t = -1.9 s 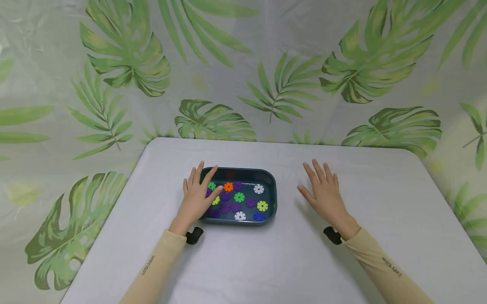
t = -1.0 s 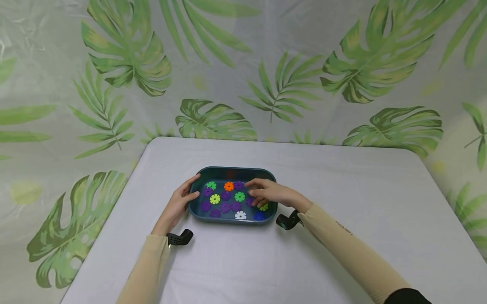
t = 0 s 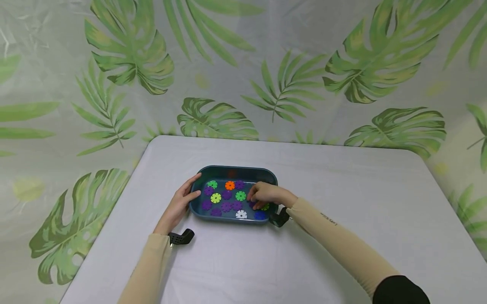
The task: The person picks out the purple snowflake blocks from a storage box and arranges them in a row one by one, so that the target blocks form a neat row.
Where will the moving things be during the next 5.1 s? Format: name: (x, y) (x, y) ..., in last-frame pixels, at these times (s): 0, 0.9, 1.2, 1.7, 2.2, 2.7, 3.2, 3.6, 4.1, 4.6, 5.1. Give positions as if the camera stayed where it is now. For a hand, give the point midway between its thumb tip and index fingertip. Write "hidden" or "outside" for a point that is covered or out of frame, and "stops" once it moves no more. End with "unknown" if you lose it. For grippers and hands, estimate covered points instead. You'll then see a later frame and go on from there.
purple snowflake block: (253, 203) (269, 190) (291, 192) (290, 197) stops
purple snowflake block: (237, 205) (237, 205) (237, 205) (237, 205) (237, 205) (237, 205) (237, 205) (237, 205) (237, 205) (239, 202) (244, 194)
right hand: (253, 200) (272, 185) (295, 188) (296, 192) (279, 179) (243, 184) (237, 197) (239, 201) (239, 203) (240, 203) (244, 189)

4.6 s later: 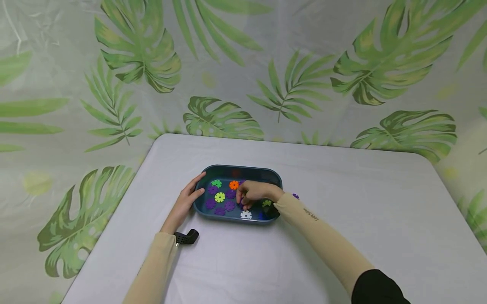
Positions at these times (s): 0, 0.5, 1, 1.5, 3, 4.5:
purple snowflake block: (243, 202) (248, 194) (293, 186) (311, 199) stops
right hand: (244, 203) (249, 189) (294, 181) (313, 194) (229, 194) (232, 205)

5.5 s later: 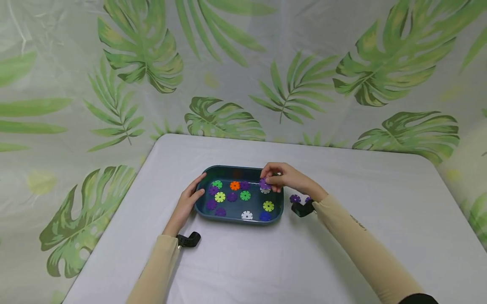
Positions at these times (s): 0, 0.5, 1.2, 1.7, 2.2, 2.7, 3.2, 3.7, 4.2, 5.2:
purple snowflake block: (266, 183) (313, 191) (326, 205) stops
purple snowflake block: (232, 197) (232, 197) (232, 197) (232, 197) (232, 197) (232, 197) (232, 197) (234, 195) (260, 182) (344, 206)
right hand: (266, 179) (315, 186) (327, 194) (286, 176) (243, 181) (234, 191) (235, 195) (236, 191) (261, 179) (346, 200)

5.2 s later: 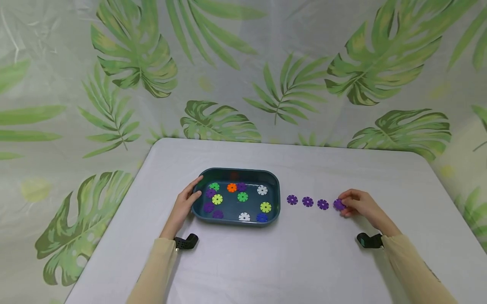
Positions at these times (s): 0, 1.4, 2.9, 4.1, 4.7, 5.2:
purple snowflake block: (218, 215) (218, 215) (224, 206) (349, 197) (356, 210) (355, 210)
right hand: (342, 199) (232, 190) (224, 201) (350, 192) (358, 200) (309, 174)

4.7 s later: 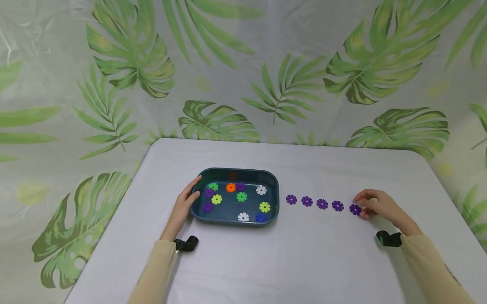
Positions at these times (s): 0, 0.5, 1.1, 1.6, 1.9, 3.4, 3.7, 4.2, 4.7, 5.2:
purple snowflake block: (240, 187) (240, 187) (240, 187) (240, 187) (241, 189) (262, 180) (297, 177) (356, 196) (373, 211) (372, 211)
right hand: (357, 199) (308, 174) (247, 175) (242, 183) (242, 186) (265, 175) (299, 173) (358, 192) (375, 205) (340, 184)

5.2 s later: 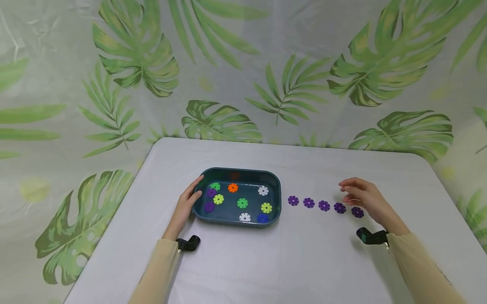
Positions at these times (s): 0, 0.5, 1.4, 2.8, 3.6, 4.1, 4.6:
purple snowflake block: (209, 207) (209, 207) (209, 207) (232, 196) (309, 190) (367, 207) (392, 217)
right hand: (342, 186) (266, 182) (213, 198) (237, 191) (313, 185) (370, 201) (395, 214)

